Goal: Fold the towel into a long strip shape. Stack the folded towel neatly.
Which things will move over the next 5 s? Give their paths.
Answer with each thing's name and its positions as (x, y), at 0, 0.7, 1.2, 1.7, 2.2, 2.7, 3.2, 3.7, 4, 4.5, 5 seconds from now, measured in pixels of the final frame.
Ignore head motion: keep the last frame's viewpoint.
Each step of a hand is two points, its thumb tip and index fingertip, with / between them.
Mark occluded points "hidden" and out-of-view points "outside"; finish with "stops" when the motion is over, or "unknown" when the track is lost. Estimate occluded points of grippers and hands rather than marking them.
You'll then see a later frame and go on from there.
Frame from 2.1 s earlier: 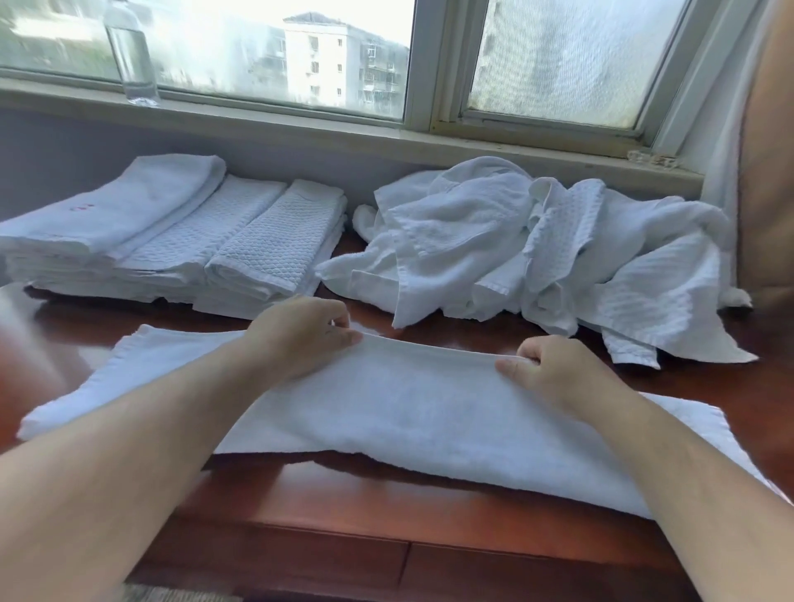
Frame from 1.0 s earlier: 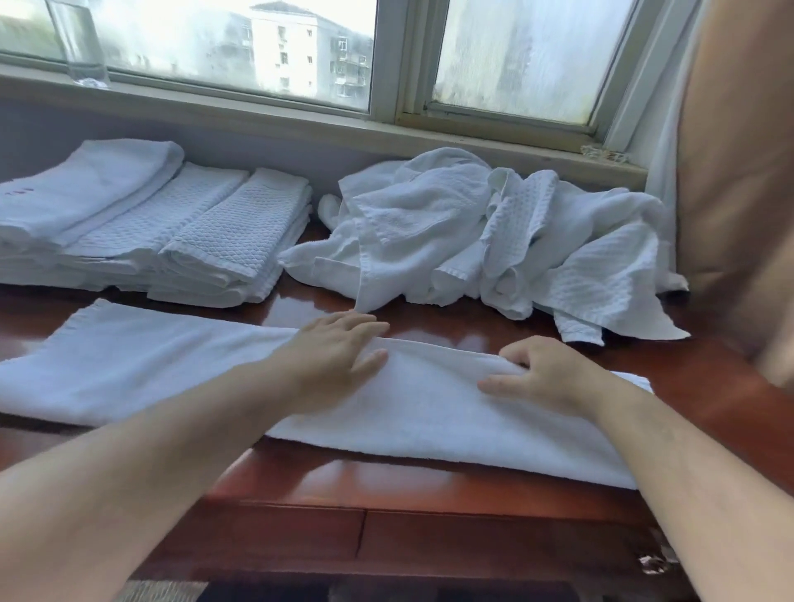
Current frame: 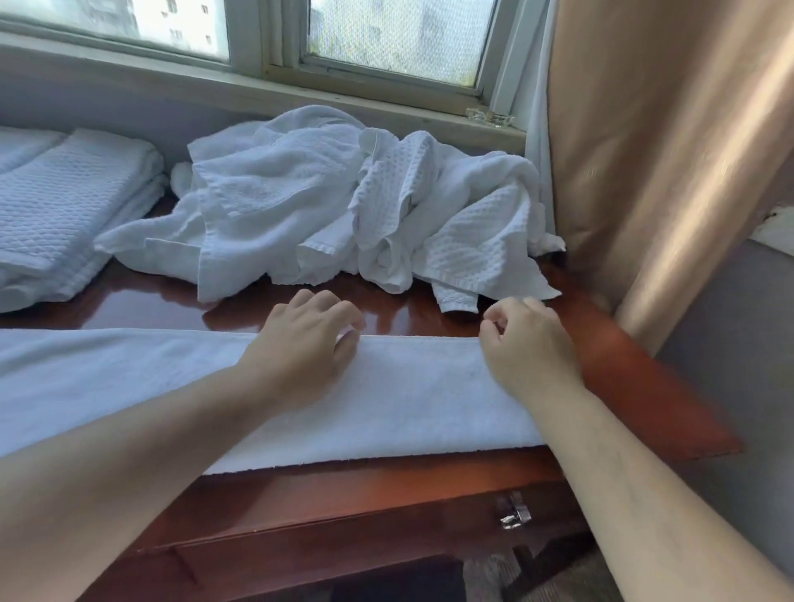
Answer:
white towel with red flower logo: (161, 379) (117, 379) (176, 382) (124, 378) (209, 392) (209, 407) (111, 404) (115, 388) (95, 387) (73, 350) outside
left hand: (353, 325)/(361, 323) (241, 373)/(243, 328) (423, 413)/(422, 360) (330, 289)/(354, 328) (134, 315)/(142, 319) (19, 319)/(4, 286) outside outside outside outside unknown
right hand: (488, 317)/(488, 315) (397, 363)/(413, 334) (530, 367)/(565, 389) (410, 328)/(420, 324) (28, 404)/(91, 409) (84, 310)/(125, 296) outside (28, 382)/(67, 343) (140, 342)/(195, 299) outside unknown

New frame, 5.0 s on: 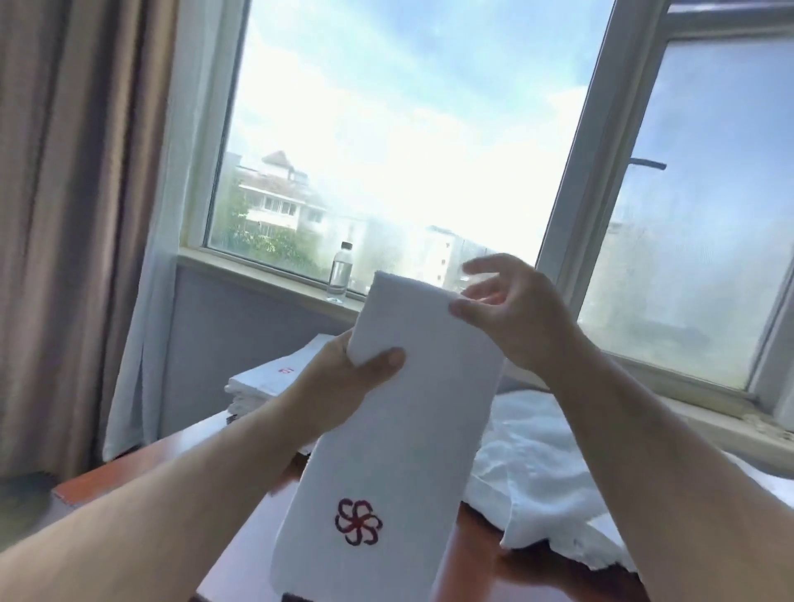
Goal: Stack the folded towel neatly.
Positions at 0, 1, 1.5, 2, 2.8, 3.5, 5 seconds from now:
white towel with red flower logo: (391, 441) (342, 463) (378, 406) (368, 408) (377, 383) stops
white towel with red flower logo: (749, 513) (749, 513) (749, 513) (749, 513) (749, 513) (749, 513) outside
white waffle-textured towel: (681, 494) (681, 494) (681, 494) (681, 494) (681, 494) (681, 494) (668, 533)
left hand: (403, 354)/(407, 349) (335, 384)/(338, 380) (358, 388)/(339, 376) (353, 391)/(348, 372) (461, 465)/(455, 438) (585, 475)/(581, 440) (671, 530)/(673, 519)
right hand: (445, 300)/(464, 272) (370, 384)/(368, 383) (399, 367)/(397, 375) (384, 389)/(391, 391) (533, 481)/(530, 484) (673, 501)/(682, 506) (747, 595)/(742, 565)

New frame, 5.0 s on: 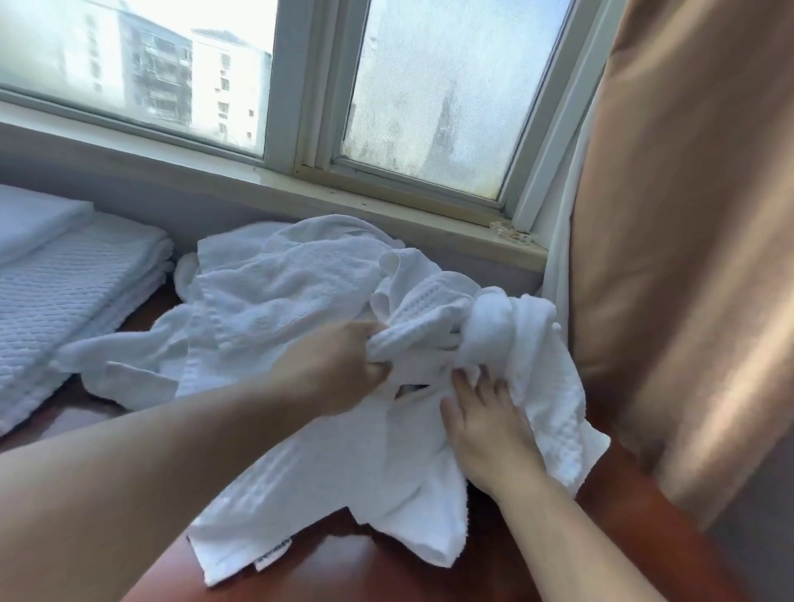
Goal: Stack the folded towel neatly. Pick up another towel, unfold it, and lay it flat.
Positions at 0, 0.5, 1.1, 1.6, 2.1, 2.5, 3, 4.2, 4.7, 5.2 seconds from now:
white towel with red flower logo: (465, 410) (431, 407) (471, 436) (480, 430) (363, 254) (187, 487) outside outside outside outside
white waffle-textured towel: (391, 360) (293, 333) (381, 355) (391, 350) (373, 377) stops
left hand: (385, 360)/(392, 346) (266, 314)/(283, 298) (397, 389)/(381, 318) (395, 372)/(395, 328) (295, 329)/(318, 317) outside outside outside outside outside
right hand: (453, 396)/(457, 366) (421, 367)/(453, 332) (436, 371)/(465, 362) (465, 367)/(470, 384) (430, 204)/(409, 204) (269, 370)/(311, 404) outside outside outside/(19, 373) (128, 333)/(144, 358)

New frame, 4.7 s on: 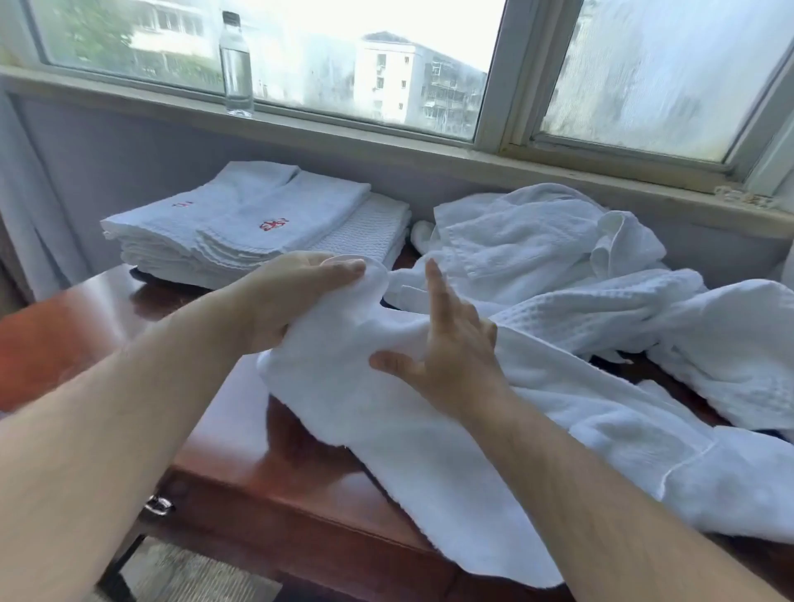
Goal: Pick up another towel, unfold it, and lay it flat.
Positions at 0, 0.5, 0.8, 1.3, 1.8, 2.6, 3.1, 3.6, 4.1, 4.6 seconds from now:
white towel with red flower logo: (496, 422) (458, 402) (428, 393) (435, 427) (441, 405) (412, 436) (429, 434) (456, 440) (447, 468) (426, 435)
left hand: (366, 267)/(367, 286) (327, 304)/(330, 307) (288, 264)/(300, 274) (247, 331)/(244, 300) (258, 380)/(264, 356) (473, 393)/(483, 379) (557, 433)/(585, 409) (588, 408)/(587, 383) (607, 488)/(617, 452) (520, 392)/(519, 340)
right hand: (373, 349)/(419, 273) (460, 258)/(459, 278) (431, 256)/(437, 283) (359, 350)/(364, 352) (359, 371)/(363, 346) (555, 385)/(550, 393) (700, 479)/(706, 494) (780, 552)/(789, 534) (701, 475)/(706, 485) (582, 414)/(592, 383)

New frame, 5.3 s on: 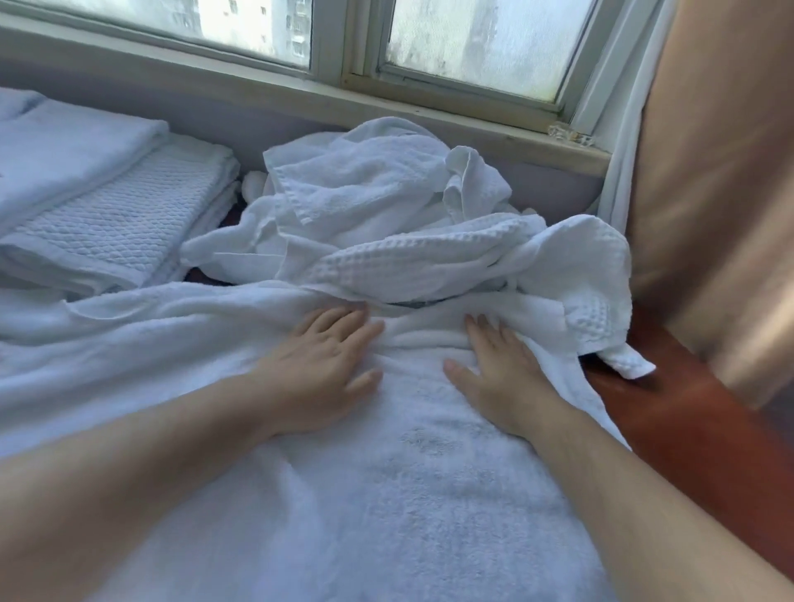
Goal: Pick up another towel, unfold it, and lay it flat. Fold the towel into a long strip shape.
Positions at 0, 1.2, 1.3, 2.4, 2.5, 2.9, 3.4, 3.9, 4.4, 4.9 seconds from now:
white towel with red flower logo: (285, 434) (270, 494) (269, 491) (276, 469) (283, 470) (292, 455) (321, 450) (326, 470) (313, 514) (308, 536)
left hand: (381, 366)/(384, 311) (136, 419)/(117, 362) (97, 414)/(84, 377) (94, 328)/(76, 323) (204, 322)/(212, 302) (443, 395)/(437, 345) (438, 360)/(452, 323) (407, 342)/(440, 291) (427, 436)/(453, 417) (448, 497)/(465, 451)
right hand: (448, 359)/(467, 317) (302, 397)/(329, 420) (275, 394)/(299, 366) (328, 349)/(341, 343) (401, 355)/(402, 368) (527, 383)/(543, 358) (522, 341)/(517, 323) (587, 369)/(597, 368) (626, 464)/(620, 451) (591, 442)/(569, 417)

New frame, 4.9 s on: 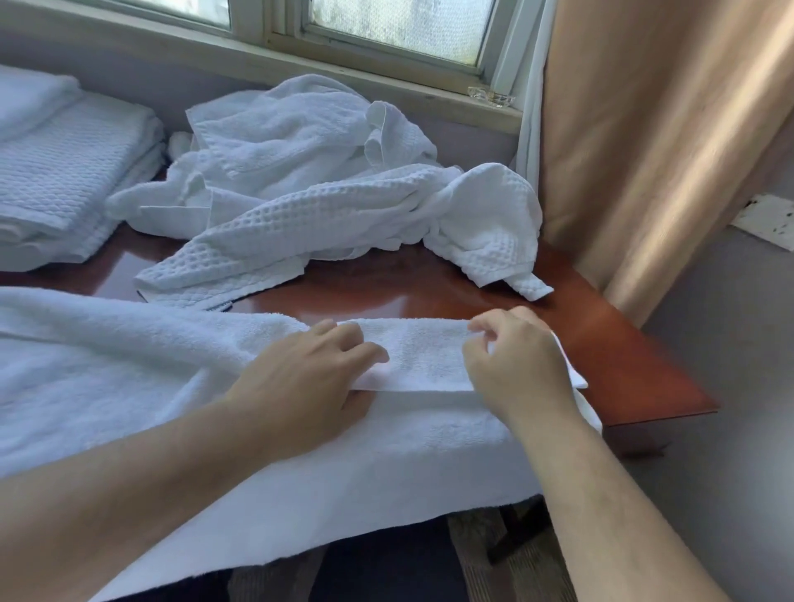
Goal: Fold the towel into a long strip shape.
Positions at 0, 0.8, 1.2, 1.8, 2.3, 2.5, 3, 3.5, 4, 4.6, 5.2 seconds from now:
white towel with red flower logo: (248, 428) (278, 399) (282, 406) (274, 410) (257, 410) (224, 417) (237, 402) (238, 388) (211, 402) (190, 417) (226, 415)
left hand: (367, 386)/(383, 354) (346, 315)/(349, 289) (358, 326)/(362, 318) (389, 352)/(378, 362) (285, 345)/(304, 284) (198, 330)/(210, 287) (144, 296)/(151, 276) outside outside outside outside
right hand: (482, 334)/(470, 321) (428, 300)/(435, 288) (519, 318)/(548, 308) (547, 334)/(548, 304) (332, 321)/(342, 295) (234, 333)/(267, 293) (227, 310)/(261, 283) (118, 338)/(108, 293) (83, 385)/(74, 357) (150, 377)/(118, 381) (153, 381)/(125, 343)

